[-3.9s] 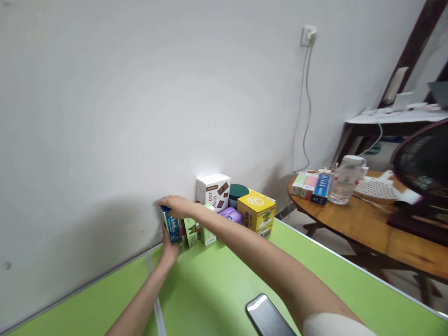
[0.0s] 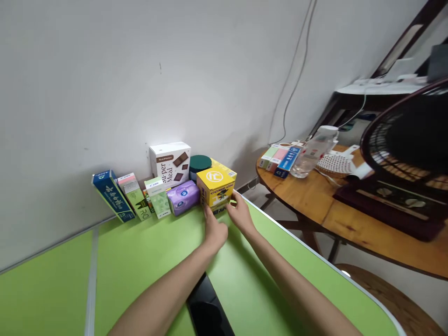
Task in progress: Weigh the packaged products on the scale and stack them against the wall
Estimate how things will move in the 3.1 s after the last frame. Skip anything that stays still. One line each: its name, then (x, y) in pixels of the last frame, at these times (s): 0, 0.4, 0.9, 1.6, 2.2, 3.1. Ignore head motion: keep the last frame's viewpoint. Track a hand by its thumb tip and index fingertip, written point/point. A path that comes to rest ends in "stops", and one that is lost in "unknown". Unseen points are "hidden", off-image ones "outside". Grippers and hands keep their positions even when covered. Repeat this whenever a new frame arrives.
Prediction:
yellow cube box with white logo: (216, 188) (232, 228) outside outside outside outside
left hand: (226, 226)/(207, 202) (233, 279)/(208, 233) outside unknown
right hand: (227, 206)/(225, 191) (249, 255)/(240, 231) unknown

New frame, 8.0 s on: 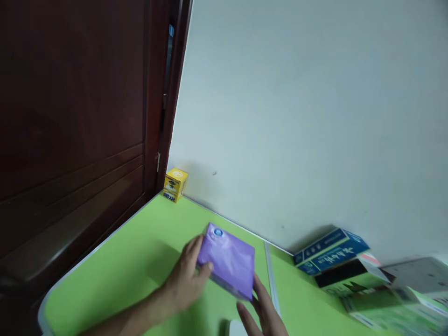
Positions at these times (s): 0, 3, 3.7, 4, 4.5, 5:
purple tissue pack: (227, 261) (179, 166) stops
pale green and white slim box: (395, 311) outside outside outside outside (215, 239)
left hand: (209, 259)/(203, 232) outside outside outside/(208, 319) outside/(221, 326) (195, 254)/(198, 246)

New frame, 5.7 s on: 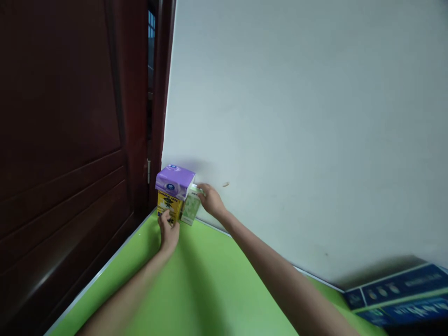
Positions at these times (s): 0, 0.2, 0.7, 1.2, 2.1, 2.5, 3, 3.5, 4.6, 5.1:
pale green and white slim box: (192, 204) (192, 205) (190, 206) (191, 206) (189, 207) (193, 206) (193, 207) (194, 206) (204, 221) (202, 220)
left hand: (178, 221)/(170, 210) (176, 204)/(153, 189) (181, 199)/(160, 180) (183, 204)/(160, 185) (179, 203)/(151, 184) (182, 196)/(155, 175) (186, 197)/(162, 176) (187, 200)/(160, 180) (199, 230)/(191, 215) outside
right hand: (200, 195)/(196, 189) (200, 193)/(195, 188) (201, 201)/(195, 189) (201, 197)/(196, 188) (199, 200)/(197, 188) (202, 201)/(200, 188) (203, 199)/(201, 188) (202, 200)/(203, 187) (218, 230)/(216, 230) outside

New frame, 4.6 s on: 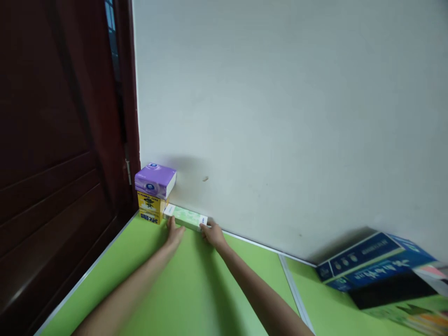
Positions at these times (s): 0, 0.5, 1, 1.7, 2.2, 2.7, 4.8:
green, black and white slim box: (399, 297) (399, 297) (399, 297) (409, 301) outside outside (183, 228)
left hand: (182, 227)/(174, 213) outside unknown
right hand: (201, 224)/(200, 225) outside unknown

